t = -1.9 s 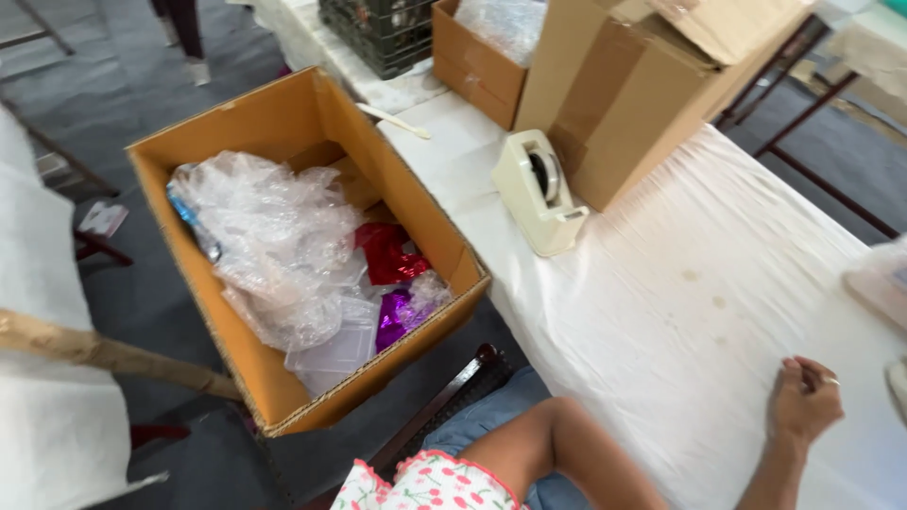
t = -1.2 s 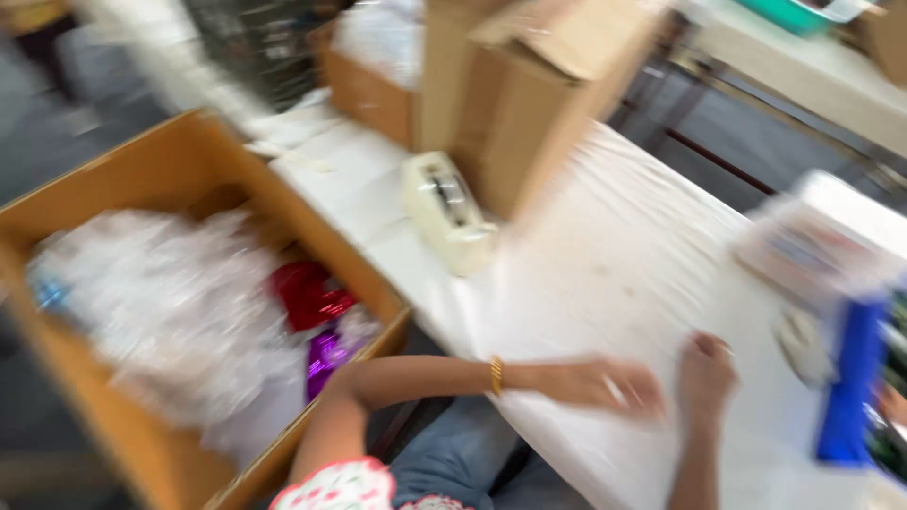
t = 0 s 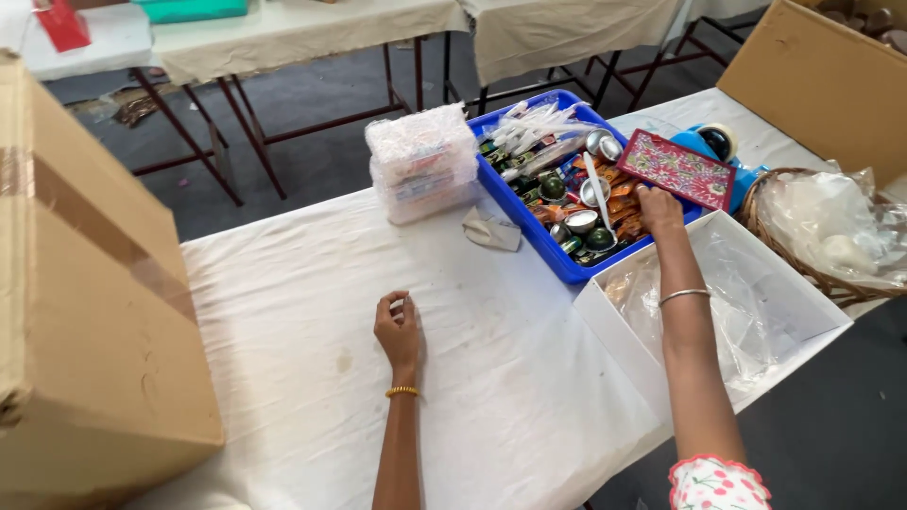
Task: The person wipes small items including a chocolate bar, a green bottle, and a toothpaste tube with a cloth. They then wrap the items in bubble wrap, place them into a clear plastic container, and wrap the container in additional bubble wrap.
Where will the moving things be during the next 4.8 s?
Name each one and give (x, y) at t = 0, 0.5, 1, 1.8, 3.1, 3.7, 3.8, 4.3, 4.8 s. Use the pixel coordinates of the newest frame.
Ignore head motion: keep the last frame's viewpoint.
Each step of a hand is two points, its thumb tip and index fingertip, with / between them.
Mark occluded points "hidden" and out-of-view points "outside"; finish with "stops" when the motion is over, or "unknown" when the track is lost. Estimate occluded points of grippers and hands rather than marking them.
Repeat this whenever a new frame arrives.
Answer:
orange chocolate bar: hidden hidden (469, 313) (380, 305) (391, 302) stops
blue and red toothpaste box: hidden hidden hidden hidden hidden (523, 211) (496, 249) (483, 285) (483, 285)
left hand: (408, 301)/(407, 297) (415, 302)/(414, 297) (455, 310)/(457, 293) (382, 296)/(383, 298) (398, 298)/(388, 297) stops
right hand: (643, 204)/(638, 190) (626, 200)/(640, 195) (545, 221)/(547, 212) (583, 230)/(579, 228) (577, 177)/(578, 173) (530, 220)/(525, 214) (502, 268)/(494, 263) (600, 264)/(598, 263) (657, 286)/(672, 261)

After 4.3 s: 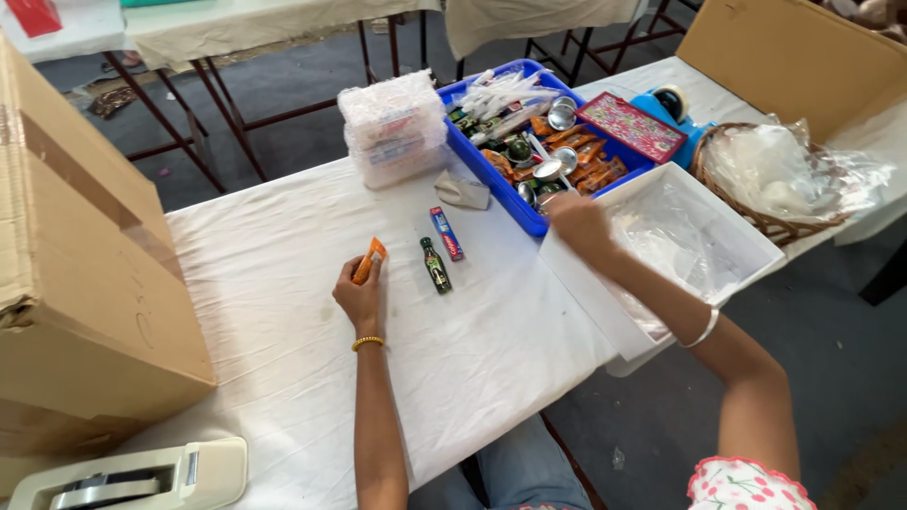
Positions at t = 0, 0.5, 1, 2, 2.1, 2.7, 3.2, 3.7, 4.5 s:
orange chocolate bar: (368, 261) (370, 257) (368, 255) hidden hidden (378, 223) (409, 219) (401, 227) (410, 245)
off-white wiping cloth: (462, 191) (462, 191) (462, 191) (362, 223) (372, 219) (391, 244) (403, 242) (408, 247) (429, 259)
left hand: (376, 255)/(366, 256) (377, 256)/(367, 255) (371, 257)/(361, 251) (367, 251)/(358, 236) (372, 248)/(362, 235) (375, 254)/(362, 233) (402, 254)/(397, 237) (398, 260)/(395, 242) (402, 267)/(416, 259)
right hand: (555, 209)/(553, 209) (614, 235)/(627, 211) (584, 195)/(593, 177) (366, 256)/(353, 230) (370, 247)/(360, 221) (385, 257)/(388, 240) (409, 240)/(403, 230) (416, 241)/(406, 236) (424, 253)/(426, 244)

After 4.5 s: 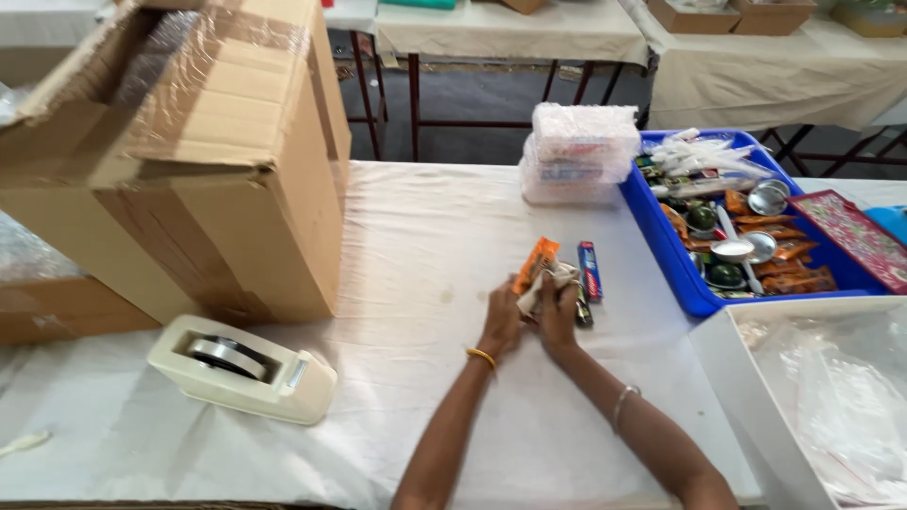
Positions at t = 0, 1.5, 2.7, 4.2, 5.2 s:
orange chocolate bar: (536, 264) (496, 260) (526, 254) (535, 242) (544, 255)
off-white wiping cloth: (548, 283) (504, 284) (522, 283) (509, 265) (542, 283)
left hand: (522, 280)/(535, 279) (491, 284)/(494, 283) (505, 284)/(511, 281) (502, 290)/(502, 287) (525, 311)/(525, 282)
right hand: (547, 276)/(550, 269) (503, 275)/(503, 268) (520, 266)/(516, 264) (525, 264)/(528, 243) (542, 271)/(537, 260)

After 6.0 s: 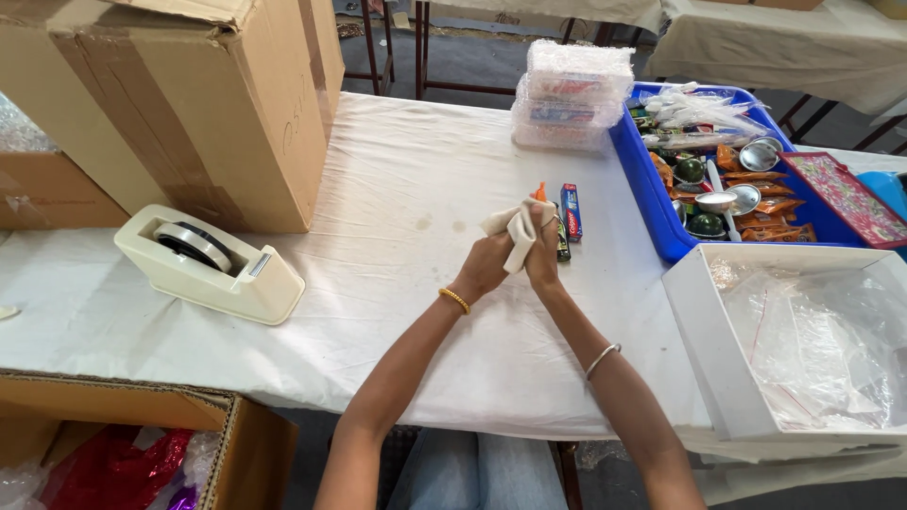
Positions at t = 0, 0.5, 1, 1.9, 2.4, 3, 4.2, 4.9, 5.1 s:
orange chocolate bar: (539, 195) (518, 201) (490, 220) (451, 207) (455, 210) (443, 208) stops
small green bottle: (563, 241) (563, 241) (563, 241) (563, 241) (538, 210) hidden (495, 222) (463, 207) (503, 202)
off-white wiping cloth: (519, 231) (525, 235) (503, 264) (529, 238) (514, 244) (500, 242) (511, 215) (485, 214) (508, 215)
left hand: (518, 249)/(522, 231) (521, 254)/(527, 231) (480, 199)/(480, 188) (431, 203)/(423, 189) (456, 214)/(453, 190) (493, 226)/(490, 207) (503, 218)/(505, 219) (487, 227)/(480, 195) (494, 237)/(499, 206)
right hand: (536, 208)/(524, 203) (537, 203)/(516, 202) (518, 212)/(514, 234) (539, 207)/(564, 192) (527, 235)/(541, 211) (514, 208)/(517, 210) (510, 215)/(509, 203) (497, 225)/(498, 211) (502, 217)/(519, 202)

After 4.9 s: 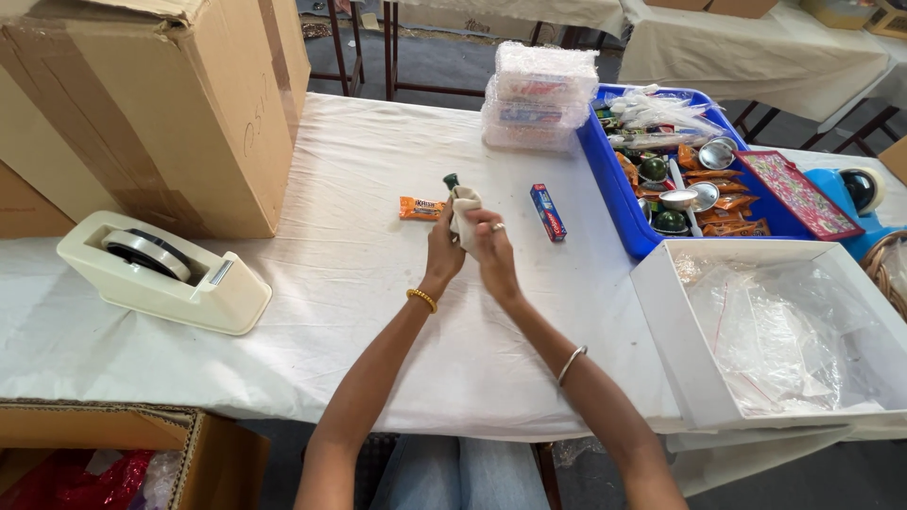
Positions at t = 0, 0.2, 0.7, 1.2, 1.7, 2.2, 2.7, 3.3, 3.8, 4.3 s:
small green bottle: (453, 207) (494, 201) (492, 215) (480, 207) (516, 195) (491, 215) (510, 212) (495, 210) (514, 202) (547, 247)
off-white wiping cloth: (468, 215) (490, 216) (502, 233) (497, 215) (524, 210) (503, 218) (510, 217) (502, 210) (520, 209) (535, 219)
left hand: (470, 228)/(462, 196) (477, 238)/(481, 207) (476, 227)/(482, 216) (481, 234)/(485, 220) (501, 243)/(507, 213) (489, 237)/(492, 226) (492, 240)/(490, 217) (484, 230)/(479, 215) (492, 230)/(495, 215) (516, 248)/(516, 255)
right hand: (480, 226)/(480, 212) (485, 218)/(501, 203) (507, 215)/(488, 208) (498, 211)/(515, 185) (518, 203)/(504, 210) (495, 211)/(493, 208) (517, 213)/(514, 206) (497, 213)/(495, 204) (534, 212)/(547, 190) (544, 209)/(530, 206)

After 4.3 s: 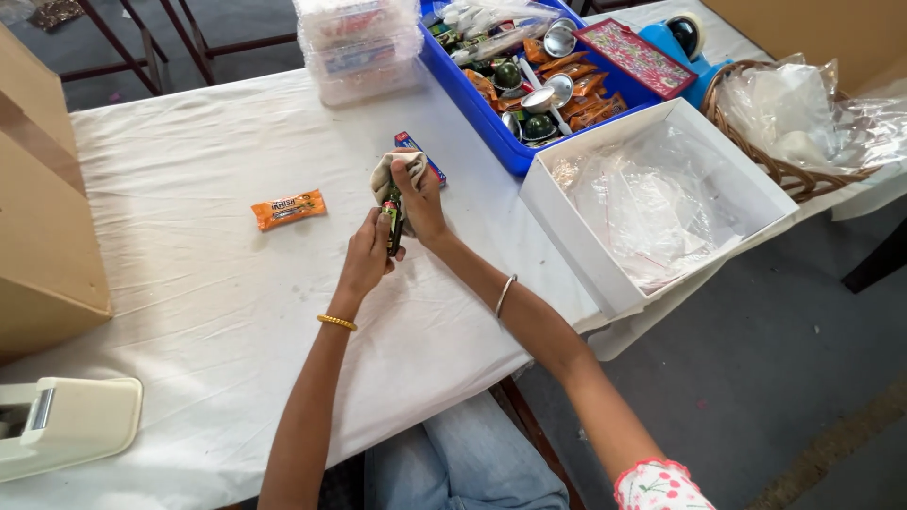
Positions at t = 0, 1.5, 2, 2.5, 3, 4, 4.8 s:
small green bottle: (393, 222) (270, 254) stops
blue and red toothpaste box: (422, 157) (319, 177) (369, 204) (362, 206) (351, 180) (408, 194) (370, 165)
off-white wiping cloth: (397, 174) (339, 180) (348, 160) (362, 180) (386, 187) (407, 180) (393, 223)
left hand: (388, 213)/(394, 219) (332, 197)/(325, 176) (367, 213)/(377, 211) (375, 220)/(349, 220) (345, 201)/(349, 208) (400, 221)/(410, 242) (376, 214)/(332, 178)
right hand: (399, 161)/(386, 161) (343, 198)/(331, 166) (380, 169)/(342, 145) (359, 179)/(355, 189) (405, 158)/(380, 162) (411, 144)/(396, 143) (378, 166)/(355, 184)

